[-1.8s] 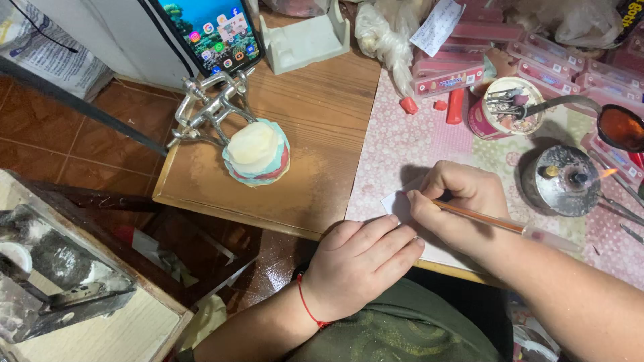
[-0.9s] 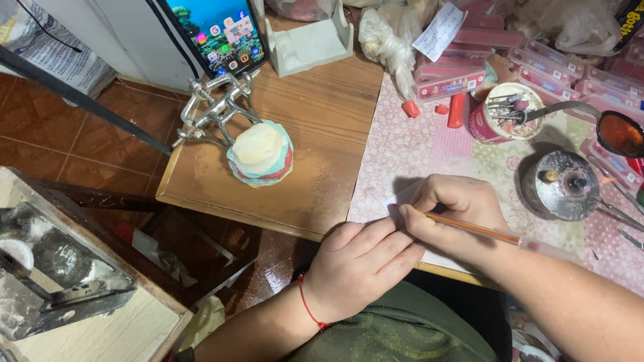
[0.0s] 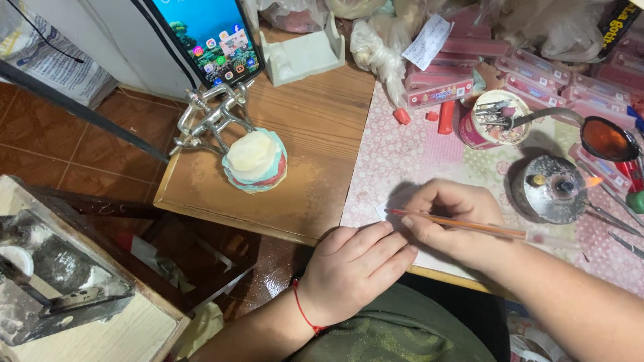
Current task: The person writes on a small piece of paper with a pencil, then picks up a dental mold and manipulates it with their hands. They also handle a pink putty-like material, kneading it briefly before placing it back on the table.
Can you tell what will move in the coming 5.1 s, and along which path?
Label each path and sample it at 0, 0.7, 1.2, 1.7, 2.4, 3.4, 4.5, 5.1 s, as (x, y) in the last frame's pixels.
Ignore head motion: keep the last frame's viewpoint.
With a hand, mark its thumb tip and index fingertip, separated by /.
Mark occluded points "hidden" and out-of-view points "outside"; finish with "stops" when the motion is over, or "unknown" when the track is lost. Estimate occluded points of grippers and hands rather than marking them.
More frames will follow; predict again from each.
orange ballpoint pen: (483, 228) (477, 245) (479, 244) (480, 244) (483, 246) (489, 227) (491, 234) (495, 232)
right hand: (407, 219)/(417, 222) (400, 226)/(417, 236) (401, 225)/(417, 235) (405, 225)/(423, 232) (407, 218)/(426, 230) (411, 206)/(429, 213) (413, 216)/(427, 222) (417, 212)/(434, 221)

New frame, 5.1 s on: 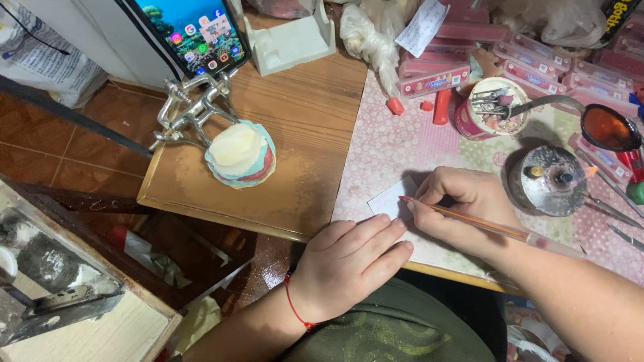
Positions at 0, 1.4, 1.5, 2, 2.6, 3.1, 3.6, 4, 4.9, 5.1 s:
orange ballpoint pen: (491, 226) (494, 227) (496, 227) (495, 227) (498, 228) (497, 226) (511, 233) (483, 235) (480, 231) (479, 230)
left hand: (399, 254)/(406, 248) (400, 252)/(407, 248) (401, 251)/(408, 248) (399, 253)/(407, 247) (401, 251)/(408, 248) (401, 253)/(407, 248) (374, 278)/(389, 233) (377, 239)/(386, 235) stops
right hand: (411, 206)/(429, 215) (415, 198)/(433, 211) (415, 198)/(434, 212) (419, 198)/(438, 210) (420, 195)/(440, 209) (422, 192)/(443, 207) (421, 211)/(424, 213) (400, 223)/(401, 227) stops

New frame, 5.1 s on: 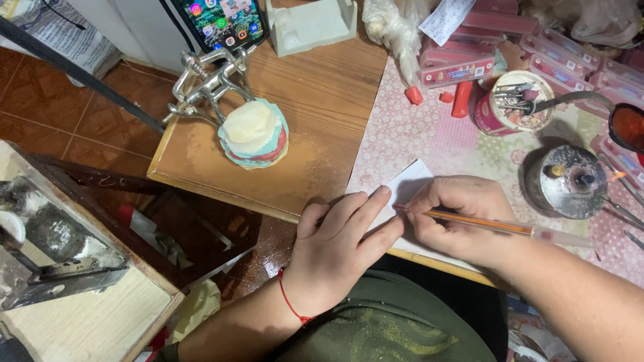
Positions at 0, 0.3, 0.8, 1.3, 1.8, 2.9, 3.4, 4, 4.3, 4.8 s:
orange ballpoint pen: (493, 225) (495, 223) (500, 225) (500, 223) (503, 224) (496, 229) (531, 197) (512, 218) (517, 217) (521, 213)
right hand: (412, 213)/(415, 220) (416, 209)/(417, 213) (421, 209)/(424, 220) (421, 207)/(421, 209) (424, 206)/(424, 213) (414, 209)/(419, 220) (440, 188)/(437, 180) (433, 203)/(435, 209) (437, 200)/(438, 205) (439, 197)/(445, 203)

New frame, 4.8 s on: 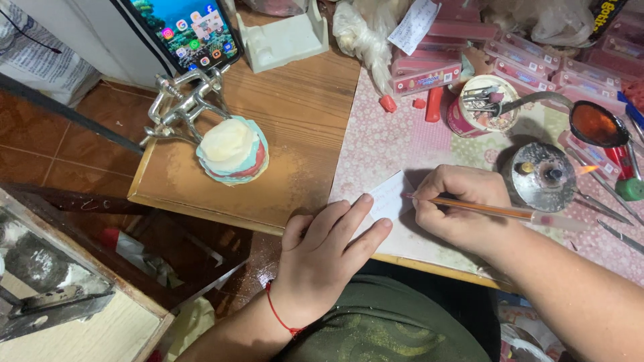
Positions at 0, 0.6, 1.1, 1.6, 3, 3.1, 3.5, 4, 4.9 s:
orange ballpoint pen: (495, 210) (499, 210) (499, 210) (480, 241) (485, 233) (485, 234) (486, 235) (489, 230) (494, 223)
left hand: (375, 233)/(385, 225) (376, 232)/(386, 224) (374, 231)/(383, 222) (366, 230)/(374, 218) (365, 228)/(377, 214) (365, 229)/(377, 214) (363, 228)/(377, 214) (361, 232)/(377, 214) (370, 235)/(381, 221)
right hand: (418, 200)/(424, 205) (424, 198)/(427, 204) (423, 196)/(428, 203) (402, 226)/(411, 241) (408, 219)/(417, 233) (409, 220)/(417, 235) (409, 216)/(421, 234) (410, 219)/(422, 233) (415, 212)/(420, 222)

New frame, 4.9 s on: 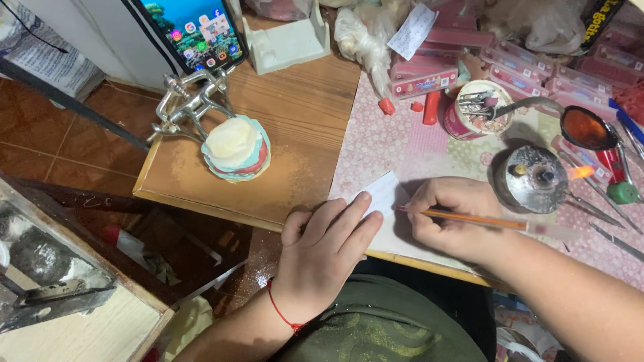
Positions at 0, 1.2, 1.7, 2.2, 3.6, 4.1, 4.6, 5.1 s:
orange ballpoint pen: (488, 221) (482, 223) (486, 225) (487, 224) (523, 223) (518, 238) (506, 272) (515, 269)
small white paper slip: (380, 196) (381, 196) (381, 196) (382, 196) (357, 180) (291, 158) (300, 162) (300, 162)
left hand: (369, 231)/(380, 218) (371, 230)/(382, 218) (370, 225)/(382, 218) (372, 226)/(383, 218) (359, 267)/(361, 204) (356, 267)/(315, 182) (363, 226)/(352, 190) (252, 112)/(222, 37)
right hand: (412, 211)/(417, 220) (411, 210)/(413, 218) (414, 209)/(415, 218) (412, 207)/(417, 216) (445, 195)/(449, 195) (442, 215)/(446, 215) (456, 228)/(434, 218) (466, 261)/(450, 233)

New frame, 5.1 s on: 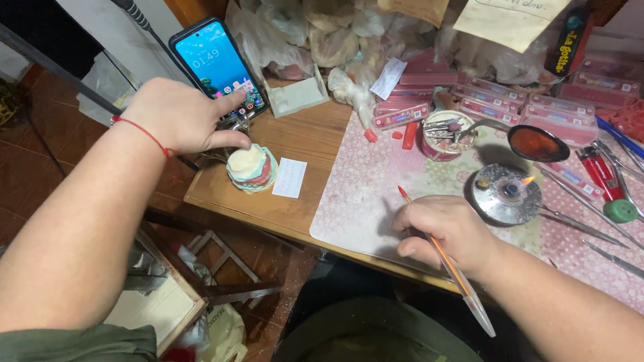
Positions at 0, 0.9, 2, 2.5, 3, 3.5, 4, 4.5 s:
orange ballpoint pen: (447, 261) (444, 256) (443, 255) (444, 255) (444, 255) (442, 256) (445, 257) (446, 234)
creased white handwritten note: (388, 77) (388, 77) (388, 77) (388, 77) (388, 77) (388, 77) (399, 74) (368, 122)
left hand: (251, 141)/(240, 96) (258, 149)/(251, 107) (260, 142)/(254, 100) (261, 143)/(252, 99) (260, 144)/(251, 104) (277, 151)/(264, 111) (405, 103)/(393, 75) (370, 124)/(365, 111)
right hand: (397, 249)/(399, 232) (395, 239)/(397, 230) (391, 236)/(399, 231) (392, 238)/(399, 231) (391, 236)/(398, 231) (389, 238)/(399, 233) (395, 236)/(412, 235) (399, 203)/(405, 206)

